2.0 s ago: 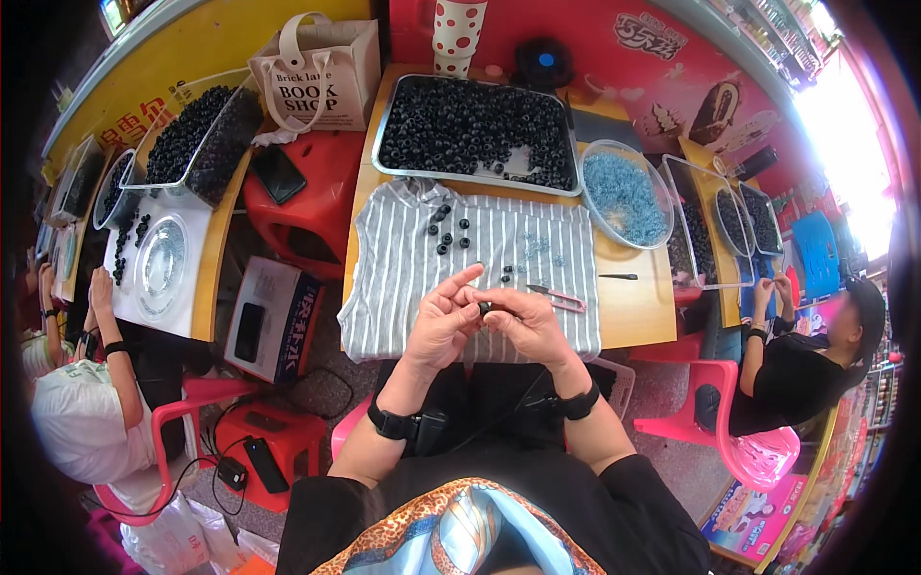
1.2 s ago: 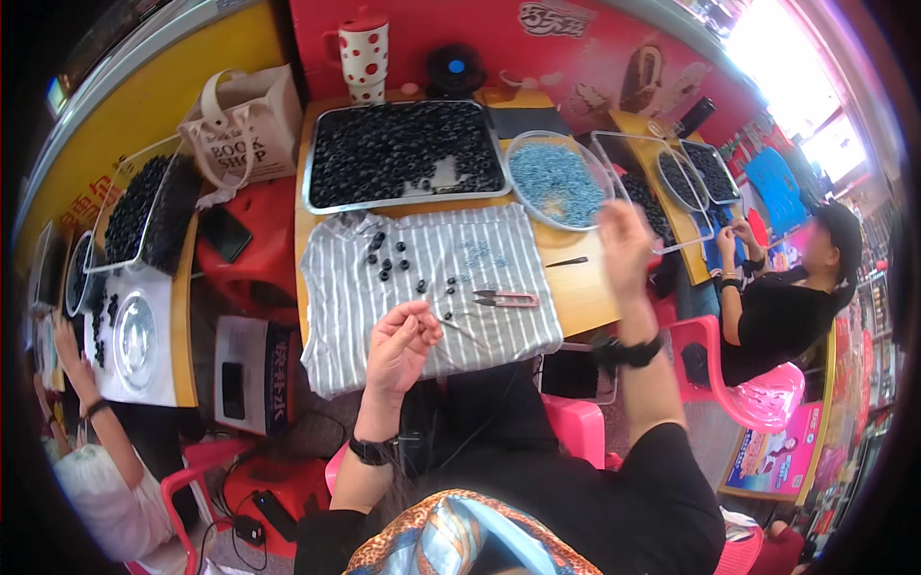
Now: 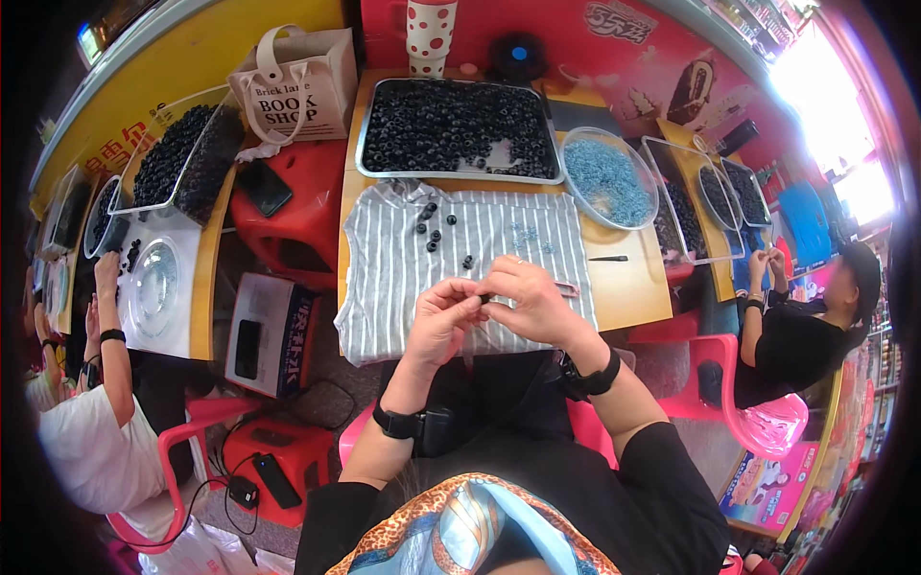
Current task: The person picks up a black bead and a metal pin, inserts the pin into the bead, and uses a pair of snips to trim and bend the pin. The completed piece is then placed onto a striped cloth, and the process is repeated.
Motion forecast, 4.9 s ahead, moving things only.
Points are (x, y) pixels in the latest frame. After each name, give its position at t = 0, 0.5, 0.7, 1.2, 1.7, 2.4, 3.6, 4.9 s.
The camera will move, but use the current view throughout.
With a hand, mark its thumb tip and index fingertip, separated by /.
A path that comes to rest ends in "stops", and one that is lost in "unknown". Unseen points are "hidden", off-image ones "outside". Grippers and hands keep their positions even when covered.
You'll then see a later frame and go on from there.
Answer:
right hand: (491, 304)/(486, 291) (521, 291)/(520, 288) (502, 295)/(502, 292) (491, 301)/(495, 298) (488, 301)/(486, 294) (481, 306)/(491, 305) (490, 307)/(496, 301) (483, 326)/(476, 306)

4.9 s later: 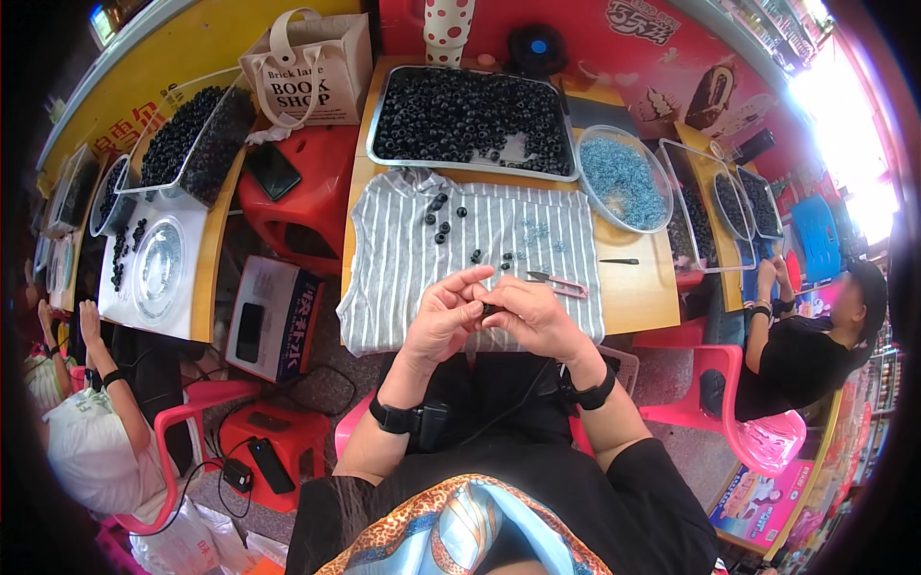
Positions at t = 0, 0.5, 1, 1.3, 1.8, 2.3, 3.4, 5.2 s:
black bead: (445, 227) (445, 227) (445, 227) (446, 227) (491, 296) (489, 293) (474, 289) (474, 288)
left hand: (479, 304)/(489, 270) (469, 293)/(482, 273) (469, 291)/(478, 293) (472, 293)/(483, 295) (482, 295)/(487, 283) (478, 292)/(485, 283) (467, 289)/(476, 278) (466, 290)/(475, 279)
right hand: (487, 322)/(481, 301) (637, 233)/(645, 225) (481, 249)/(473, 234) (459, 238)/(452, 233) (494, 303)/(491, 296) (497, 296)/(497, 295) (548, 272)/(547, 265) (550, 252)/(551, 245)

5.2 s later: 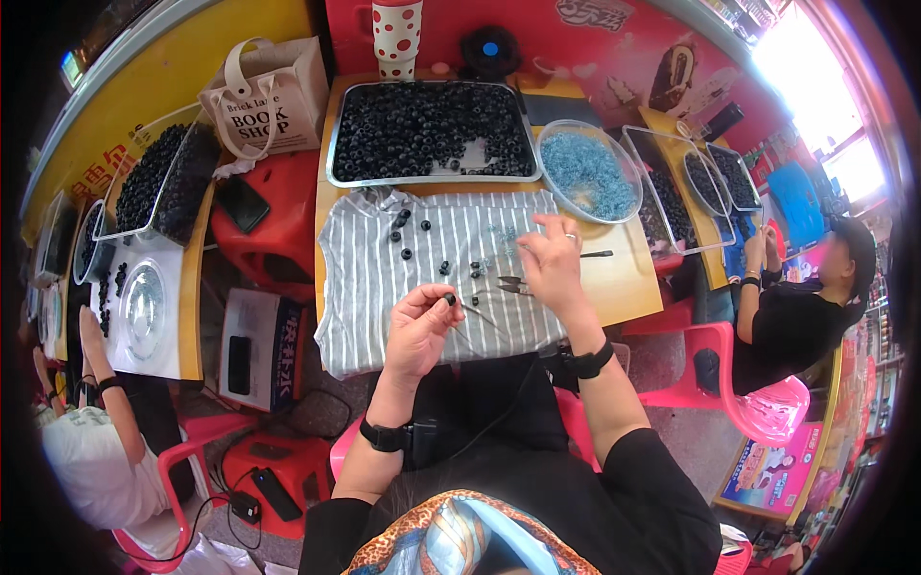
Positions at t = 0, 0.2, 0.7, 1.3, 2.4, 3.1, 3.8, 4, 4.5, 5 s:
thin metal pin tool: (479, 315) (479, 314) hidden hidden hidden hidden (488, 319) (487, 317) (485, 317) (458, 303)
left hand: (442, 302)/(450, 290) (444, 301)/(451, 291) (444, 298)/(451, 288) (446, 309)/(457, 299) (446, 304)/(455, 291) (452, 312)/(458, 292) (448, 306)/(457, 281) (448, 303)/(460, 288) (452, 308)/(461, 300) (427, 282)/(429, 275)
right hand: (524, 254)/(525, 247) (508, 255)/(513, 247) (465, 301)/(461, 294) (463, 307)/(471, 305) (469, 311)/(468, 303) (463, 318)/(466, 309) (572, 250)/(577, 237) (671, 194)/(678, 184) (485, 267)/(484, 259) (485, 286)/(486, 278)

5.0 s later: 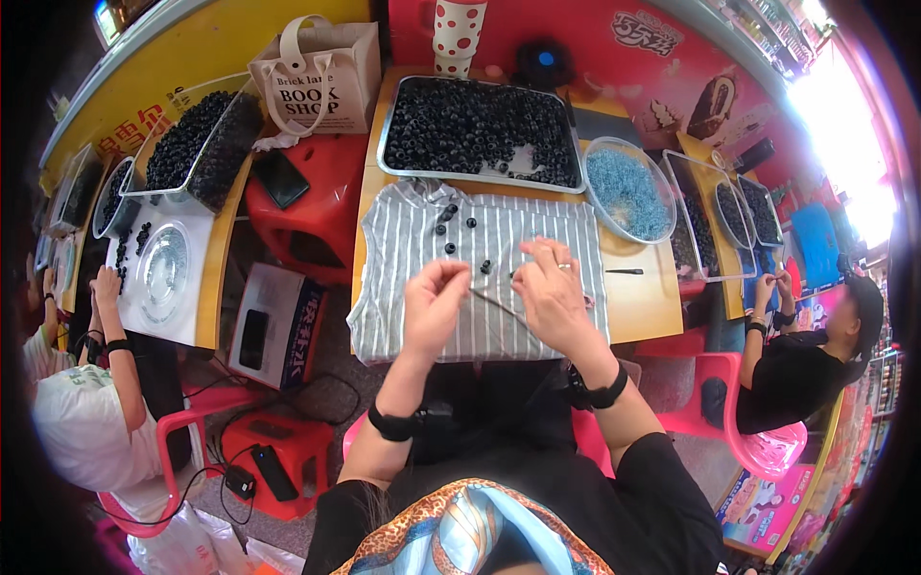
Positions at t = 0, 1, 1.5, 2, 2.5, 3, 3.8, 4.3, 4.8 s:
black bead: (449, 249) (481, 305) (479, 302) (479, 302) hidden hidden hidden hidden hidden
left hand: (466, 278)/(468, 271) (480, 311)/(480, 299) unknown
right hand: (522, 288)/(525, 281) (567, 270)/(574, 263) (560, 283)/(565, 275) (542, 294)/(546, 286) (530, 298)/(532, 290) (523, 295)/(518, 289) (525, 289)/(517, 289) (530, 285)/(525, 286) (527, 287)/(525, 288)

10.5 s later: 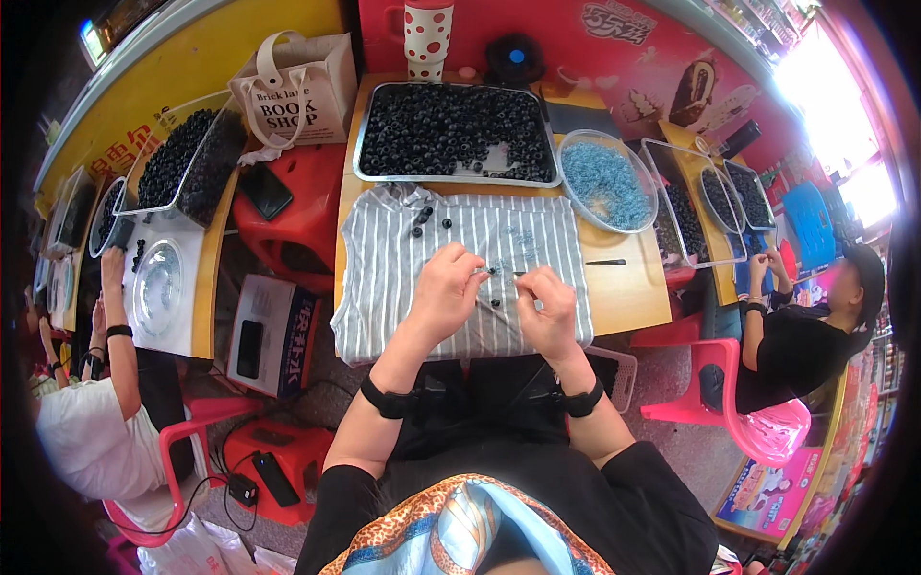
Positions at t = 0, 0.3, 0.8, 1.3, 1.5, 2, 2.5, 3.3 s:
black bead: hidden (459, 300) (475, 303) (475, 305) (477, 309) (480, 310) (473, 298) (479, 305)
left hand: (481, 271)/(479, 265) (455, 289)/(454, 279) (476, 313)/(475, 299) (469, 308)/(474, 298) (470, 310)/(475, 299) (468, 308)/(480, 298) (462, 300)/(473, 290) (469, 305)/(481, 294)
right hand: (525, 289)/(522, 285) (523, 313)/(525, 311) (515, 307)/(515, 302) (490, 315)/(488, 310) (486, 315)/(486, 313) (495, 303)/(496, 301) (497, 304)/(499, 303) (483, 315)/(487, 313)

